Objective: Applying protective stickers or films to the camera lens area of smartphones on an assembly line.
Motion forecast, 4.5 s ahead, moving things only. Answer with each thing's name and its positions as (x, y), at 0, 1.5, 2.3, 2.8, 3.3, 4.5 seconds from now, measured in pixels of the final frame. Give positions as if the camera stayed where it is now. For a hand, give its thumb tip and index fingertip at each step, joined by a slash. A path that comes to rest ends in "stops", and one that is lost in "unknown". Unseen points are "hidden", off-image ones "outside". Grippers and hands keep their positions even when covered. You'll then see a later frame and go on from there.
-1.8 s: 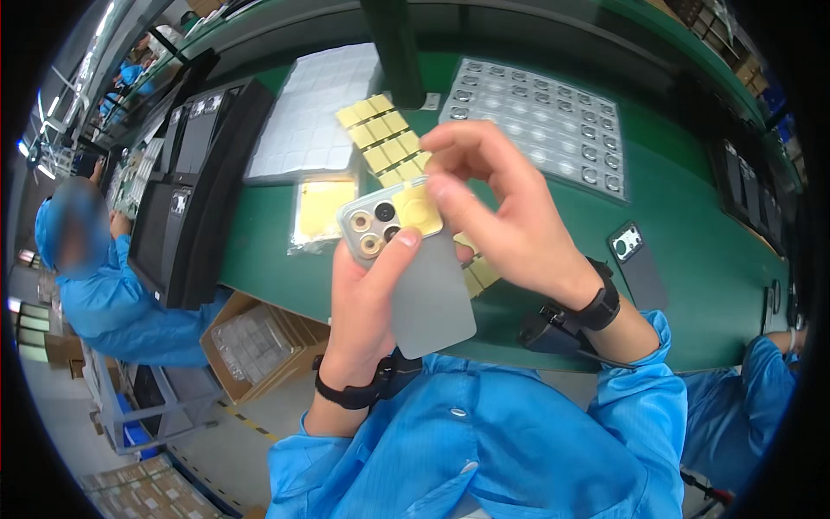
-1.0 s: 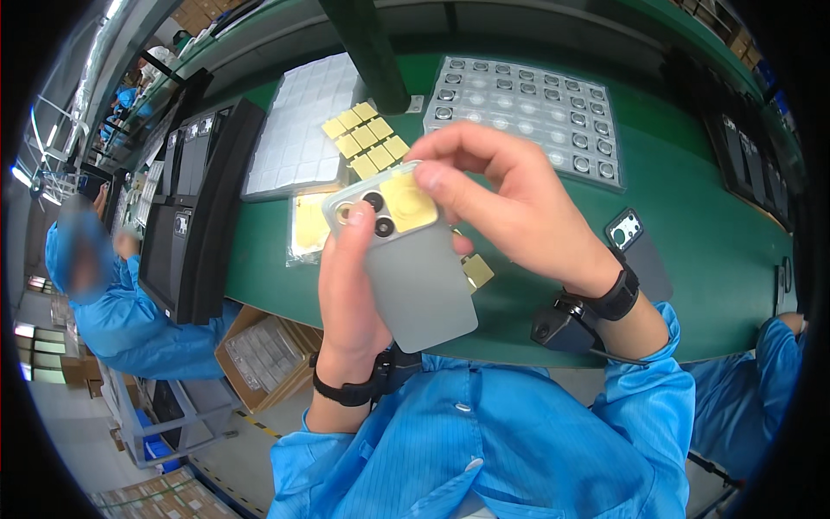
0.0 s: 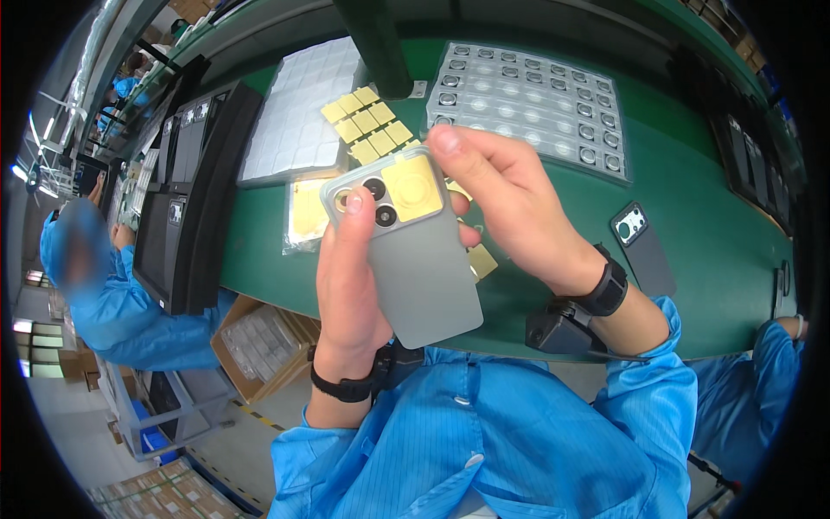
grey phone back cover: (410, 249) (414, 287) (431, 296) (423, 263) (436, 308) (170, 233)
left hand: (360, 195)/(431, 171) (358, 216)/(432, 196) (369, 233)/(406, 199) (425, 228)/(454, 195) (400, 252)/(416, 232) (179, 260)/(172, 235)
right hand: (429, 149)/(412, 175) (436, 174)/(425, 210) (397, 158)/(396, 197) (438, 190)/(411, 172) (411, 249)/(418, 248) (678, 252)/(671, 252)

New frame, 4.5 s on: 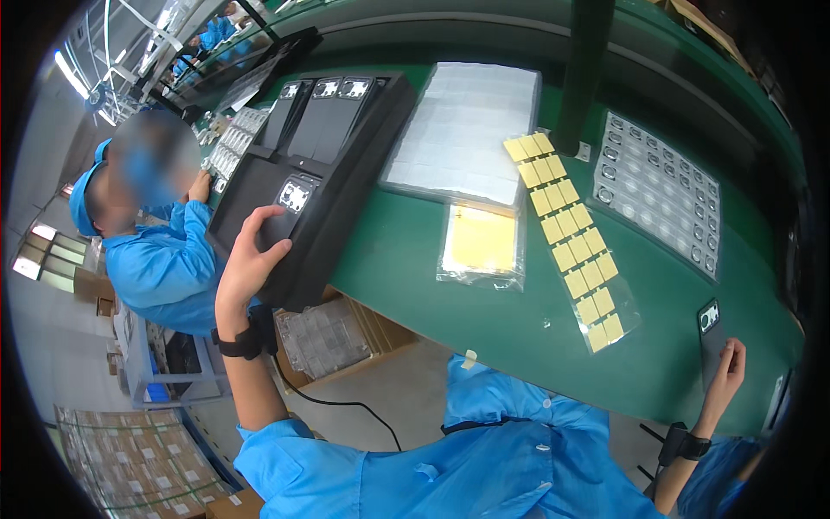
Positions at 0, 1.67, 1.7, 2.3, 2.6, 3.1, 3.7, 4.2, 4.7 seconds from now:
grey phone back cover: (712, 343) (549, 301) (554, 298) (555, 298) (561, 296) (588, 306) (588, 300) (587, 316) (599, 320)
small black lens insert: hidden (615, 202) (615, 202) (601, 202) (624, 206) (618, 264) (602, 259) (600, 274) (607, 275)
left hand: (287, 246)/(283, 214) (564, 288)/(564, 253) (568, 288)/(567, 251) (570, 284)/(572, 251) (572, 280)/(584, 259) (607, 287)/(592, 237) (595, 267)/(576, 226) (593, 285)/(577, 239) (603, 287)/(592, 236)
right hand: (732, 345)/(726, 344) (619, 222)/(605, 201) (624, 213)/(612, 194) (602, 210)/(605, 202) (634, 208)/(625, 201) (635, 265)/(615, 240) (615, 264)/(605, 238) (615, 274)/(611, 268) (621, 276)/(625, 258)

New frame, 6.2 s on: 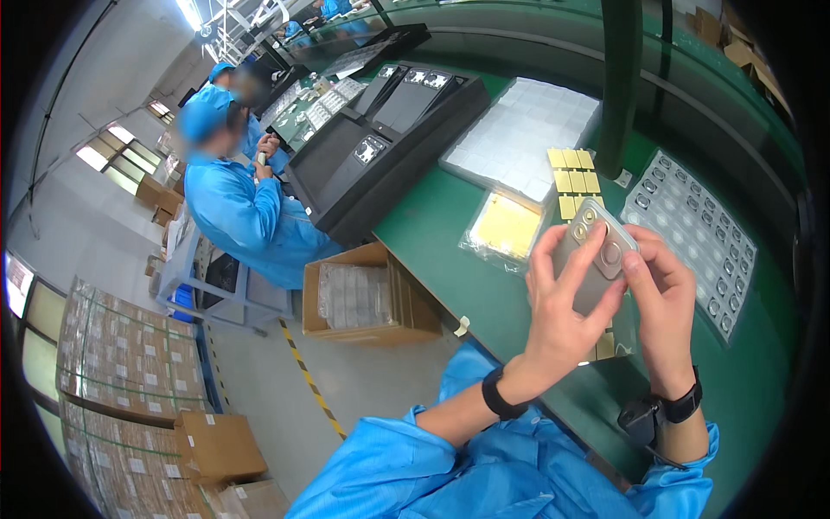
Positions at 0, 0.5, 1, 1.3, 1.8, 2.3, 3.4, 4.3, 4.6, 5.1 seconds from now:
grey phone back cover: (591, 259) (550, 307) (542, 301) (561, 295) (564, 301) (573, 291) (623, 334) stops
yellow protective sticker: hidden hidden (618, 284) (618, 284) (618, 284) (618, 290) (678, 319) stops
left hand: (609, 284)/(588, 223) (555, 280)/(544, 238) (548, 259)/(558, 248) (569, 253)/(582, 246) (578, 261)/(587, 252) (587, 252)/(597, 247) (625, 280)/(656, 280) (625, 288)/(658, 297) (625, 286)/(658, 290) (622, 285)/(656, 286)
right hand: (632, 255)/(619, 261) (591, 262)/(580, 263) (648, 302)/(644, 287) (621, 277)/(617, 255) (626, 284)/(623, 266) (624, 285)/(624, 283) (665, 303)/(679, 280) (667, 307)/(682, 283) (662, 313)/(678, 294) (660, 306)/(673, 286)

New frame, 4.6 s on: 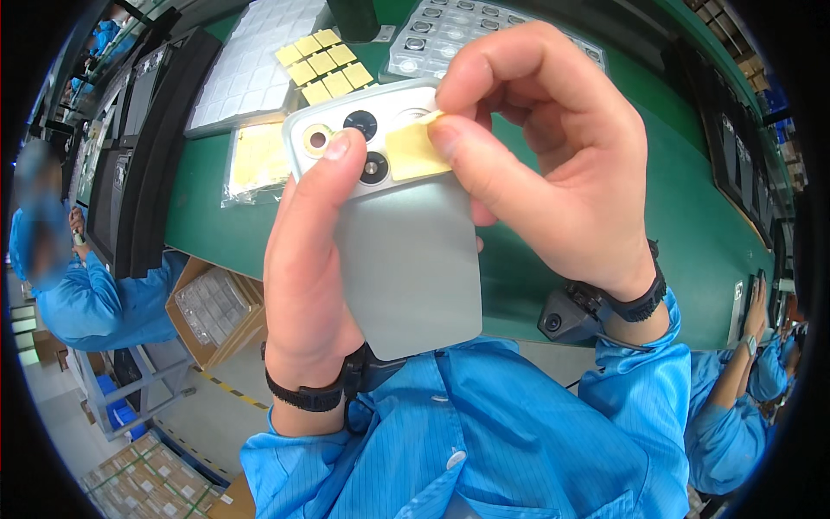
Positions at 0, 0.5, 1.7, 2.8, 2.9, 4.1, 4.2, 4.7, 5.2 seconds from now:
grey phone back cover: (397, 223) (395, 223) (392, 215) (403, 223) (399, 226) (401, 225) (403, 229) (380, 223) (348, 212)
yellow protective sticker: (416, 151) (410, 150) (401, 137) (401, 147) (394, 151) (412, 144) (424, 145) (327, 140) (289, 134)
left hand: (331, 144)/(419, 117) (326, 145)/(411, 112) (386, 190)/(419, 131) (408, 170)/(404, 130) (401, 176)/(395, 129) (395, 186)/(390, 136) (401, 189)/(412, 137) (378, 166)/(394, 138) (343, 159)/(353, 125)
right hand: (447, 147)/(456, 102) (442, 137)/(440, 96) (430, 132)/(439, 99) (426, 132)/(434, 113) (424, 135)/(432, 115) (420, 143)/(422, 128) (428, 132)/(422, 154) (415, 149)/(404, 120) (372, 142)/(350, 107)

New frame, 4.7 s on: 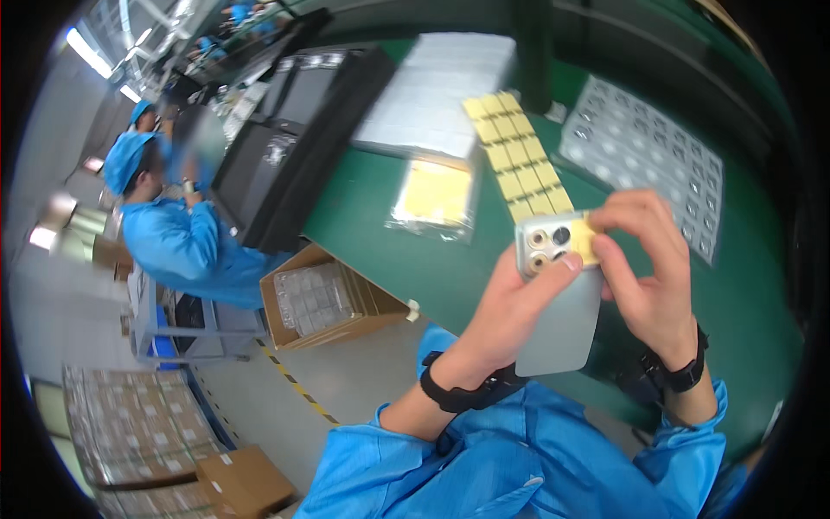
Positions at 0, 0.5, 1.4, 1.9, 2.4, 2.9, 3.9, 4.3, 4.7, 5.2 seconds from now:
grey phone back cover: (559, 295) (529, 276) (538, 267) (538, 271) (547, 283) (536, 264) (544, 319) (564, 299) (560, 278) (577, 287)
yellow protective sticker: (585, 241) (551, 215) (559, 209) (561, 210) (574, 228) (535, 203) (564, 251) (586, 231) (594, 217) (591, 216)
left hand: (570, 251)/(578, 228) (540, 234)/(547, 206) (552, 232)/(555, 202) (556, 242)/(561, 204) (569, 252)/(578, 213) (531, 230)/(529, 195) (564, 266)/(567, 234) (583, 242)/(583, 203) (601, 230)/(604, 204) (551, 196)/(609, 218)
right hand: (599, 246)/(603, 226) (563, 227)/(556, 194) (571, 214)/(561, 191) (559, 215)/(556, 184) (588, 193)/(570, 218) (563, 215)/(548, 206) (589, 245)/(580, 234) (610, 209)/(595, 188) (605, 203)/(600, 216) (613, 192)/(582, 148)

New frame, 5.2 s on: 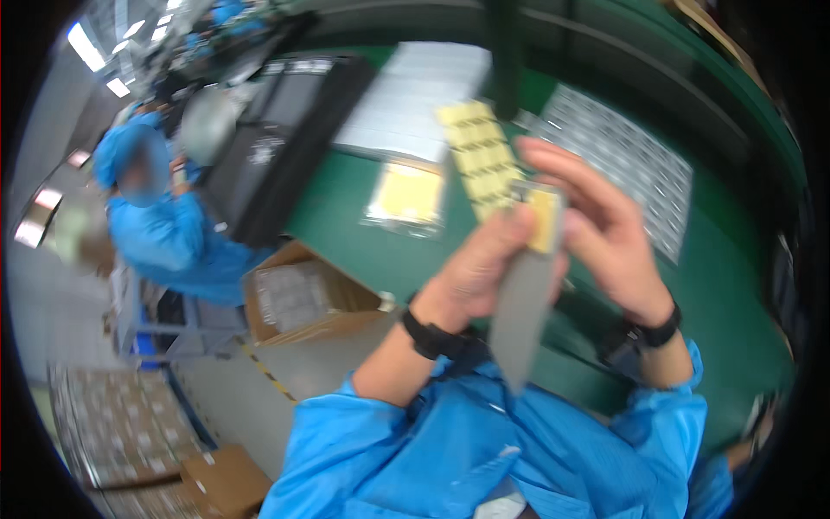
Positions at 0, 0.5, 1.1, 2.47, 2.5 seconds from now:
grey phone back cover: (529, 280) (514, 264) (520, 262) (261, 172) (261, 172)
left hand: (505, 201)/(562, 220) (506, 204)/(521, 205) (524, 216)/(535, 206) (245, 193)/(250, 170) (243, 191)/(249, 171)
right hand: (561, 197)/(535, 159) (557, 194)/(539, 186) (553, 209)/(536, 184) (583, 224)/(578, 216) (584, 222)/(579, 215)

